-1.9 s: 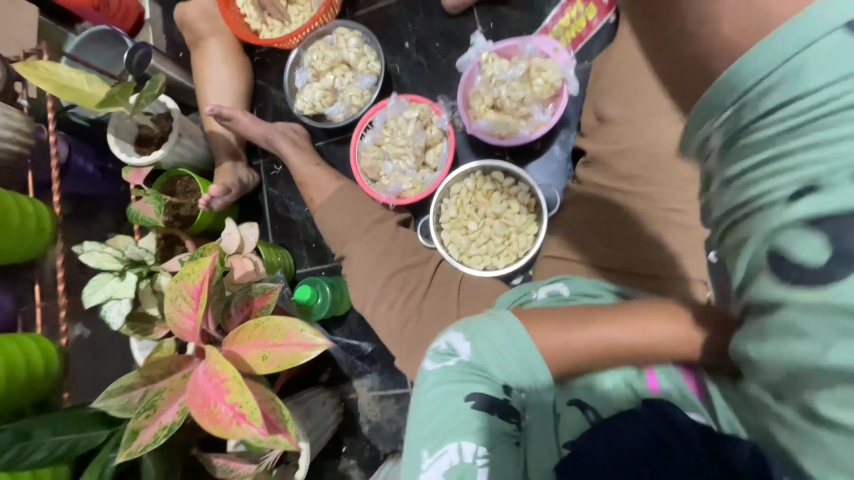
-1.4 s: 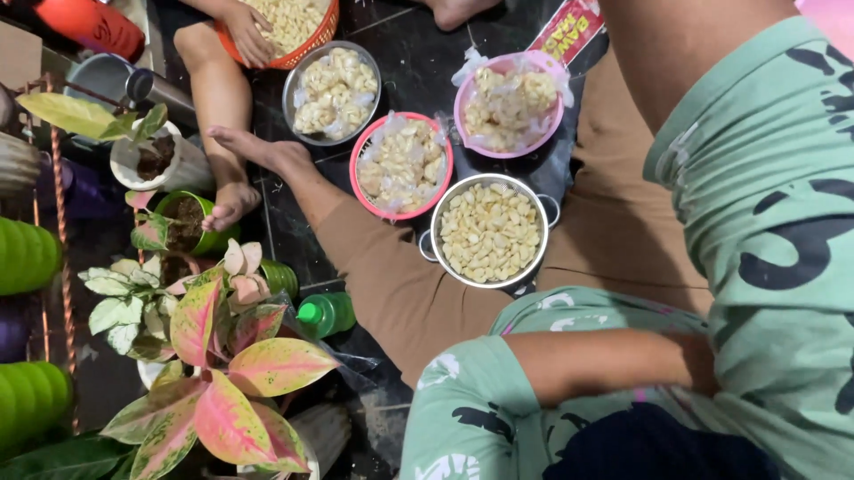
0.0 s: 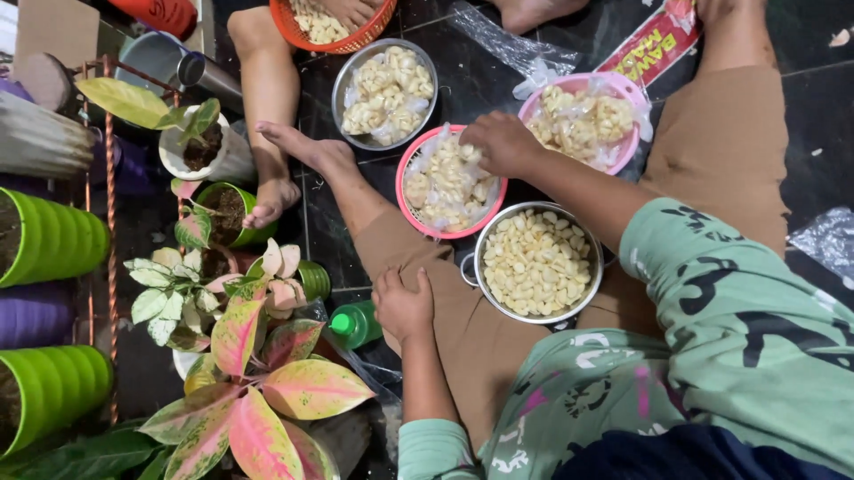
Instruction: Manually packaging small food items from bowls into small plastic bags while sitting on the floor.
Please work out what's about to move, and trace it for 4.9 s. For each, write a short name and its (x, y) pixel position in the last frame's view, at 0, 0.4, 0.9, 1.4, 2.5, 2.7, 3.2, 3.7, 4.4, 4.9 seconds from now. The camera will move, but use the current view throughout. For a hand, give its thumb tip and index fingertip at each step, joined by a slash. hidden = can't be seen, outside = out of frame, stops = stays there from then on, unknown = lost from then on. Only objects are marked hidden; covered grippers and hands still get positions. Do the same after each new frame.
small clear plastic bag of garlic cloves: (470, 155) (539, 286) (560, 308) (562, 253) (589, 307) (582, 283) (554, 264) (536, 286) (579, 306) (571, 302)
left hand: (421, 272)/(398, 270) (425, 273)/(423, 273) (525, 295)/(529, 301) (454, 288)/(460, 268) (558, 306)/(569, 309) (550, 304)/(560, 305) (539, 297)/(538, 295) (539, 304)/(534, 304) (524, 307)/(526, 308) (574, 317)/(551, 274)
right hand: (483, 164)/(466, 145) (546, 274)/(531, 248) (566, 313)/(555, 278) (608, 265)/(599, 233) (583, 292)/(592, 297) (604, 252)/(594, 263) (574, 296)/(577, 286) (562, 313)/(564, 295) (592, 310)/(597, 313) (590, 329)/(595, 329)

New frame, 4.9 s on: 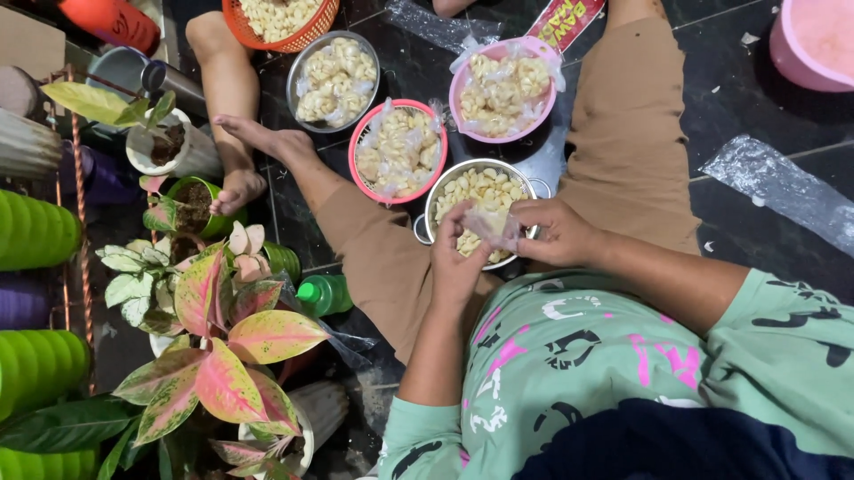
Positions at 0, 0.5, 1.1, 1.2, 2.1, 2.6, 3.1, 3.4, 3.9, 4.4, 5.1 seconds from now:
small clear plastic bag of garlic cloves: (491, 227) (487, 243) (482, 239) (455, 233) (508, 186) (488, 216) (477, 224) (464, 181) (417, 33) (444, 52) (445, 41)
left hand: (499, 242)/(475, 208) (456, 243)/(451, 235) (491, 233)/(493, 231) (477, 226)/(482, 224) (444, 241)/(431, 231) (478, 240)/(454, 213) (443, 223)/(437, 210) (399, 213)/(396, 209) (424, 206)/(422, 213) stops
right hand: (506, 245)/(512, 245) (507, 230)/(511, 232) (534, 202)/(525, 170) (539, 195)/(523, 179) (524, 192)/(527, 142) (492, 236)/(481, 196) (487, 214)/(485, 211) (461, 163)/(460, 159) outside (473, 67)/(494, 29) (417, 150)/(417, 143)

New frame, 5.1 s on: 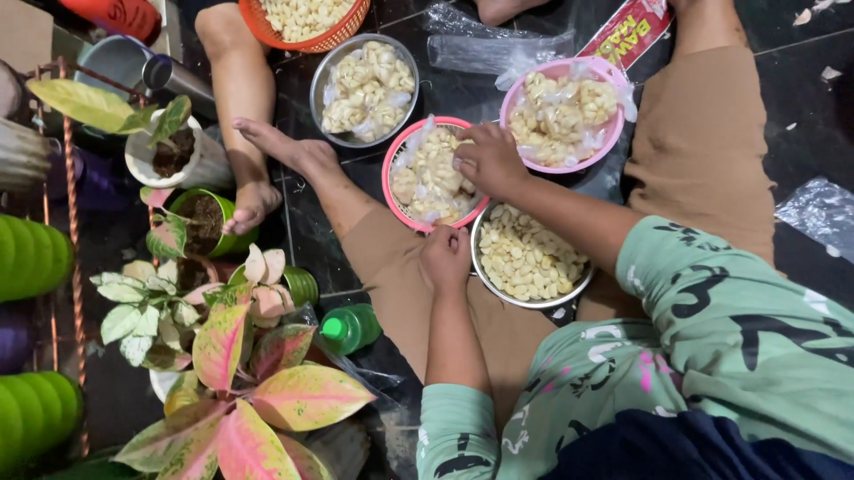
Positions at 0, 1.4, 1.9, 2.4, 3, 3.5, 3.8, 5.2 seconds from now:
small clear plastic bag of garlic cloves: (460, 167) (553, 276) (554, 257) (556, 277) (525, 345) (500, 303) (503, 301) (515, 306)
left hand: (465, 231)/(460, 241) (564, 309)/(556, 295) (565, 305)/(558, 303) (561, 307)/(550, 306) (533, 347)/(529, 340) (514, 316)/(518, 317) (514, 316)/(518, 314) (529, 325)/(523, 310)
right hand: (458, 168)/(458, 160) (565, 308)/(568, 296) (579, 291)/(577, 279) (578, 300)/(580, 297) (686, 230)/(688, 223) (674, 219)/(680, 214) (672, 218)/(678, 215) (667, 223)/(675, 218)

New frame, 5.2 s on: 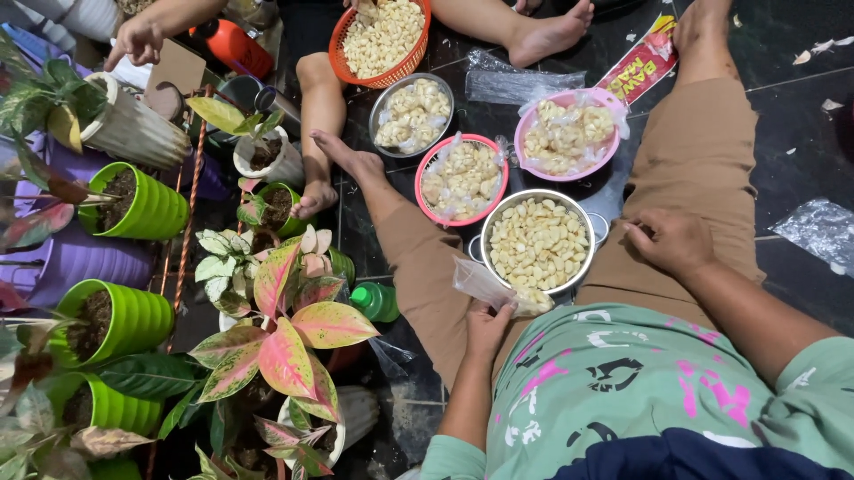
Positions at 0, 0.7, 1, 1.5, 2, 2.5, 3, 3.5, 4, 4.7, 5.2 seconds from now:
small clear plastic bag of garlic cloves: (500, 289) (505, 292) (524, 271) (543, 274) (546, 270) (556, 265) (501, 256) (593, 211) (578, 225) (547, 236) (534, 228)
left hand: (511, 306)/(508, 295) (519, 309)/(522, 296) (549, 290)/(542, 277) (529, 283)/(532, 278) (568, 309)/(557, 287) (549, 292)/(554, 284) (523, 261)/(528, 249) (441, 277)/(445, 271) (466, 279)/(467, 272) (488, 284)/(489, 279) (487, 283)/(488, 281)
right hand: (631, 224)/(639, 222) (629, 227)/(639, 225) (579, 295)/(564, 259) (578, 290)/(571, 290) (570, 295)/(565, 295) (603, 235)/(592, 218) (572, 272)/(566, 273) (651, 203)/(658, 197) (594, 231)/(603, 200) (542, 233)/(544, 208) (526, 189)/(526, 185)

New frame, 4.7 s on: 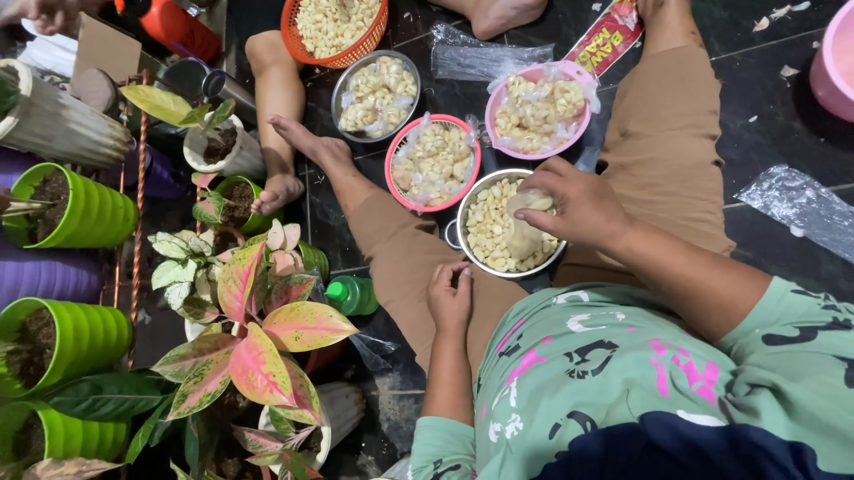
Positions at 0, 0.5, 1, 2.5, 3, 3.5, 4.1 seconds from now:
small clear plastic bag of garlic cloves: (528, 220) (517, 213) (513, 172) (505, 229) (614, 108) (654, 86) (523, 77)
left hand: (469, 272)/(470, 267) (468, 271)/(469, 268) (470, 273)/(470, 268) (534, 231)/(512, 244) (542, 271)/(548, 257) (532, 234)/(531, 216) (438, 243)/(434, 232)
right hand: (523, 217)/(524, 191) (506, 172)/(505, 168) (525, 127)/(510, 113) (530, 197)/(522, 198) (710, 76)/(702, 71) (724, 104)/(712, 96) (584, 65)/(576, 64)

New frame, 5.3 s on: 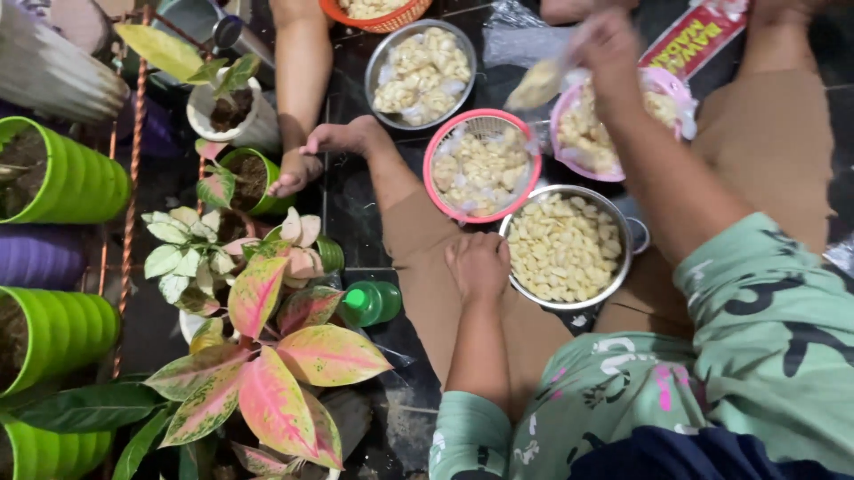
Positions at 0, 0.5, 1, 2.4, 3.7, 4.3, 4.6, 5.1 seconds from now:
small clear plastic bag of garlic cloves: (544, 77) (851, 188) outside (652, 274) (614, 281) (658, 270) (613, 275) (557, 267)
left hand: (501, 242)/(499, 242) (509, 265)/(509, 258) (552, 302)/(553, 292) (611, 321)/(613, 302) (593, 296)/(591, 303) (618, 327)/(596, 288) (544, 329)/(530, 284) (532, 303)/(498, 264)
right hand: (574, 32)/(589, 28) outside outside (696, 222)/(693, 211) (728, 193)/(715, 179) (690, 214)/(670, 202) (722, 187)/(705, 186) (681, 253)/(679, 236)

